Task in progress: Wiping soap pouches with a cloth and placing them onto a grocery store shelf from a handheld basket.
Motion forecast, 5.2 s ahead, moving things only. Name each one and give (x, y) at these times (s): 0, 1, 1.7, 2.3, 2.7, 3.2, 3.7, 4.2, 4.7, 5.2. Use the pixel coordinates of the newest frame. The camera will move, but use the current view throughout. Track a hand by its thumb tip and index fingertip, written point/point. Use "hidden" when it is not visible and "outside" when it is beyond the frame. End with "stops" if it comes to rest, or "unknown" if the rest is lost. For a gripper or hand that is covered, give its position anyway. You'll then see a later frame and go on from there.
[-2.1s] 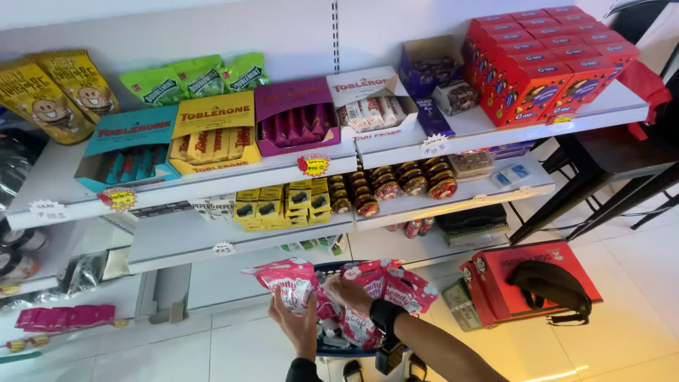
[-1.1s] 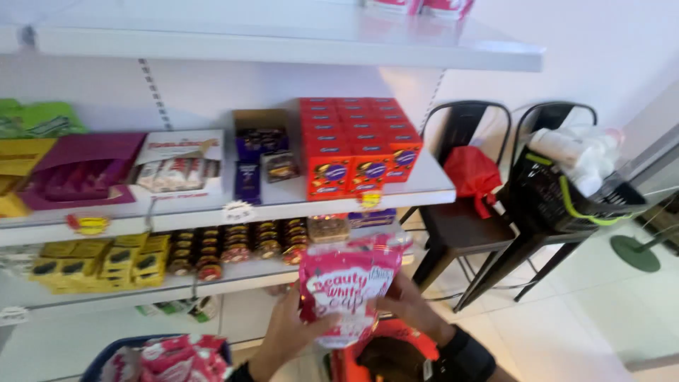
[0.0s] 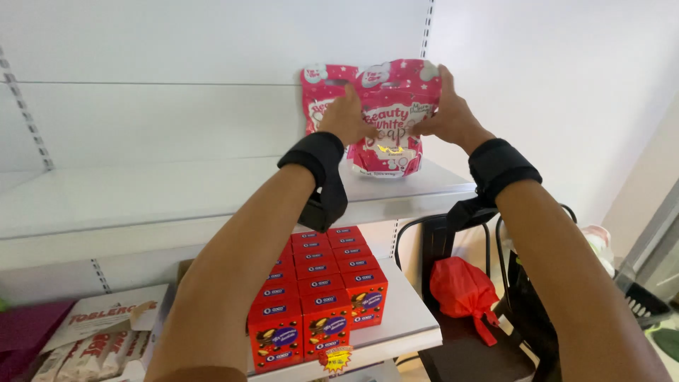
left hand: (376, 136)/(345, 89) (377, 117)/(395, 97) (371, 120)/(386, 79) (381, 160)/(389, 147) (378, 159)/(389, 141) unknown
right hand: (410, 128)/(441, 63) (412, 139)/(402, 83) (416, 127)/(413, 76) (412, 158)/(409, 148) (417, 156)/(403, 140) (418, 211)/(404, 203) outside outside outside outside

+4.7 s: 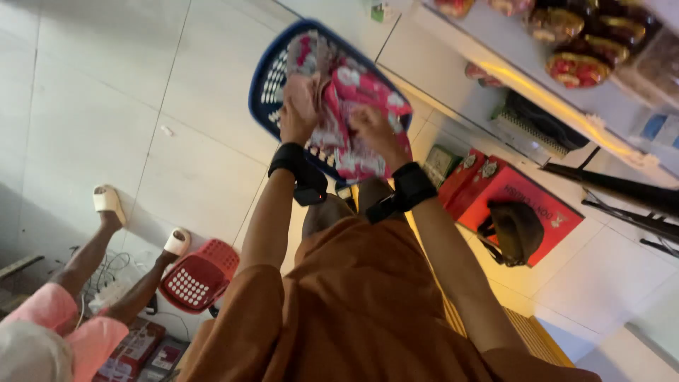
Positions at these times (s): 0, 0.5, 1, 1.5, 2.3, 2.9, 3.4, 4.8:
pink Beauty White soap pouch: hidden hidden hidden (332, 120) (322, 107) outside outside (499, 51)
pale pink cloth: (302, 95) (299, 79) (330, 92) (330, 154) (352, 121) outside (182, 48) (543, 193)
left hand: (316, 108)/(287, 89) (318, 115)/(304, 92) (321, 121)/(325, 107) (320, 118)/(324, 90) (293, 108)/(305, 89) (255, 24)/(280, 5) outside (430, 85)/outside
right hand: (350, 120)/(349, 114) (310, 117)/(321, 100) (339, 118)/(343, 118) (336, 162)/(335, 162) (341, 129)/(352, 118) outside (204, 111)/(214, 79) (445, 163)/(481, 181)

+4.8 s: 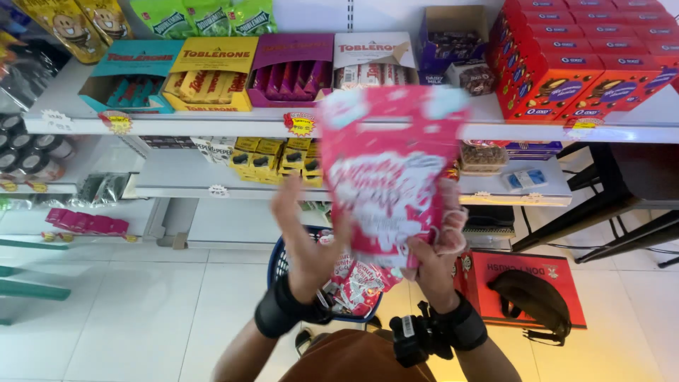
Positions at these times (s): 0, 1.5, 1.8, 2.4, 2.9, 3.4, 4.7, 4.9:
pink Beauty White soap pouch: (388, 175) (279, 208) (269, 265) (280, 253) (293, 232) (358, 253) outside outside
pale pink cloth: (450, 225) (321, 232) (312, 213) (319, 252) (316, 265) (313, 276) stops
left hand: (344, 210)/(299, 174) (260, 249)/(287, 223) (248, 265)/(279, 238) (265, 271)/(271, 252) (295, 261)/(275, 237) (340, 275)/(329, 251) outside outside
right hand: (408, 244)/(433, 241) (298, 264)/(291, 234) (270, 240)/(266, 210) (300, 240)/(299, 226) (308, 258)/(311, 250) (373, 262)/(368, 255) outside outside

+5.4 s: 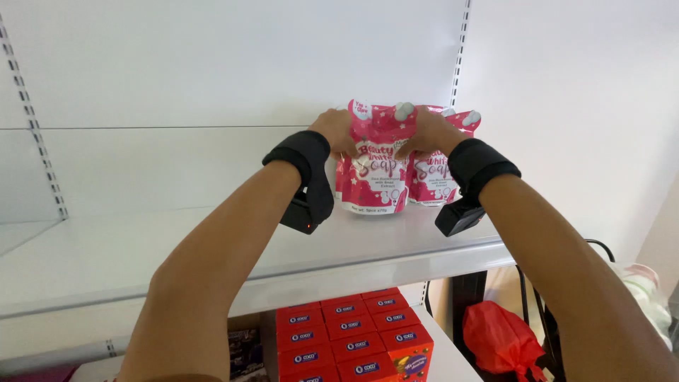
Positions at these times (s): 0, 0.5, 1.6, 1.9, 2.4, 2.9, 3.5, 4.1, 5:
left hand: (352, 157)/(344, 144) (354, 165)/(341, 158) (404, 192)/(393, 174) (407, 142)/(388, 121) outside outside outside outside outside
right hand: (400, 159)/(406, 134) (407, 132)/(409, 121) (418, 108)/(415, 95) unknown

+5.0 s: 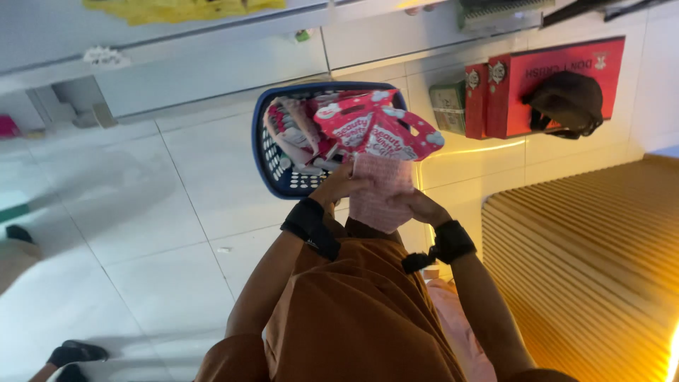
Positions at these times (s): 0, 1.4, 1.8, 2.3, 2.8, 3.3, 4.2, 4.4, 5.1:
pink Beauty White soap pouch: (401, 137) (345, 151) (270, 118) (152, 110) (185, 101) (127, 61) (218, 153) (233, 167) (213, 207)
pale pink cloth: (381, 191) (396, 142) (80, 176) outside hidden outside (236, 171) (278, 228) (265, 214)
left hand: (369, 182)/(373, 167) (326, 163)/(331, 147) (261, 152)/(271, 129) (206, 178)/(150, 155) (189, 177)/(193, 121) (137, 144)/(189, 99) (193, 183)/(179, 150) (141, 159)/(166, 126) (187, 274)/(197, 162)
right hand: (393, 198)/(385, 184) (384, 143)/(383, 127) (263, 136)/(236, 93) (188, 132)/(162, 85) (202, 175)/(199, 81) (184, 208)/(149, 172) (285, 165)/(268, 127) (297, 205)/(287, 150) (309, 196)/(313, 131)

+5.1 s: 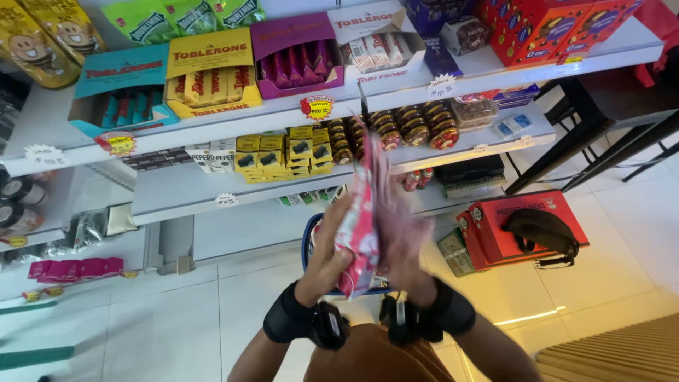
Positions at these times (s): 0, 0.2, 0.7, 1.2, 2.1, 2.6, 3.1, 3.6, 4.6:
pink Beauty White soap pouch: (361, 223) (351, 253) (338, 256) (280, 183) (328, 207) (500, 167) outside outside outside
pale pink cloth: (397, 218) (364, 185) (334, 194) (328, 221) (348, 272) (348, 272) hidden hidden hidden
left hand: (352, 255)/(352, 200) (343, 249)/(349, 218) (323, 239)/(336, 220) (276, 217)/(302, 198) (342, 233)/(309, 211) (477, 188)/(471, 176) outside outside outside
right hand: (400, 230)/(394, 198) (384, 222)/(371, 177) (346, 235)/(335, 204) (323, 260)/(324, 221) (339, 231)/(337, 227) (521, 173)/(501, 157) outside outside outside

